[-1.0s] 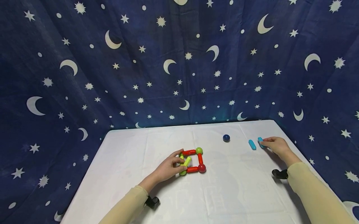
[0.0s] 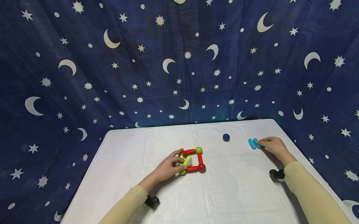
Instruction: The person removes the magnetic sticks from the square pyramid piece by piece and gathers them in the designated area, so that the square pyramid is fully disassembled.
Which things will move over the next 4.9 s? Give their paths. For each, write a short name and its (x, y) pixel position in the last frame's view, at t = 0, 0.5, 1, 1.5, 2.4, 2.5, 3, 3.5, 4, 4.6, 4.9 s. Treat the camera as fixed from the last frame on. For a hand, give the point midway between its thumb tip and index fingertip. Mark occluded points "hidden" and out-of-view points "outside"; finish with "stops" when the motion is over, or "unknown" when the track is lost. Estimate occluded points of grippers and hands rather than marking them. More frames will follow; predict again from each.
red magnetic stick: (186, 152) (186, 152) (186, 152) (186, 153) (189, 153) (189, 153) (189, 153) (194, 155) stops
left hand: (188, 167) (188, 167) (188, 168) (188, 170) (183, 165) (182, 164) (179, 165) (180, 161) (183, 164) (190, 173) (186, 171)
right hand: (262, 143) (262, 143) (267, 136) (242, 134) (214, 149) (213, 149) (210, 150) (209, 151) (209, 150) (203, 151) (202, 151)

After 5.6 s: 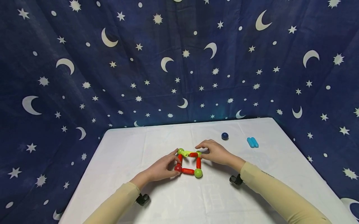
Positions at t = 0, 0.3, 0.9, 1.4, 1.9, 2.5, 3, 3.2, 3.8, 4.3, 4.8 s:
red magnetic stick: (194, 155) (194, 154) (194, 154) (194, 153) (194, 152) (194, 148) (206, 138) (219, 131) (256, 130) (262, 140) (259, 141)
right hand: (198, 153) (197, 155) (195, 156) (195, 156) (195, 155) (195, 150) (207, 139) (220, 132) (260, 129) (267, 142) (265, 143)

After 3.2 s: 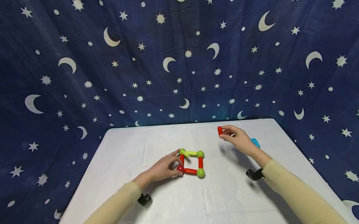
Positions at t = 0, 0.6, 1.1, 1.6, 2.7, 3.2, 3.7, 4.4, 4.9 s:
red magnetic stick: (220, 131) (258, 131) (264, 141) (261, 143) stops
right hand: (222, 132) (262, 130) (269, 144) (267, 144) (267, 145) (267, 144) (267, 144) (266, 143) (268, 138)

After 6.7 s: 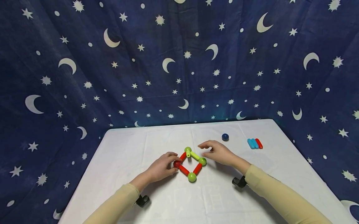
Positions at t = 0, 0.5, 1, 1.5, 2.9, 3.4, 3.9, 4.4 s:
yellow-green magnetic stick: (188, 154) (191, 153) (195, 154) (195, 155) (195, 152) (196, 150) (195, 148) (197, 145)
left hand: (181, 166) (181, 160) (183, 160) (185, 173) unknown

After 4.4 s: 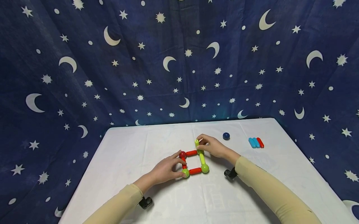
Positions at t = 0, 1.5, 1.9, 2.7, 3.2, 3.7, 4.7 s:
yellow-green magnetic stick: (197, 144) (253, 128) (268, 135) (265, 142) stops
right hand: (197, 145) (255, 127) (271, 133) (270, 141) (270, 141) (270, 141) (260, 128)

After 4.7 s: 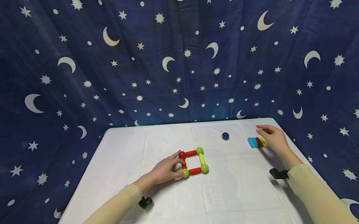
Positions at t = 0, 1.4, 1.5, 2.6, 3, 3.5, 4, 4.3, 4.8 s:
left hand: (187, 172) (186, 172) (185, 171) (189, 168) (193, 170) (185, 167) (181, 165) (182, 164) (184, 160)
right hand: (259, 128) (205, 150) (203, 151) (203, 158) (202, 158) (202, 157) stops

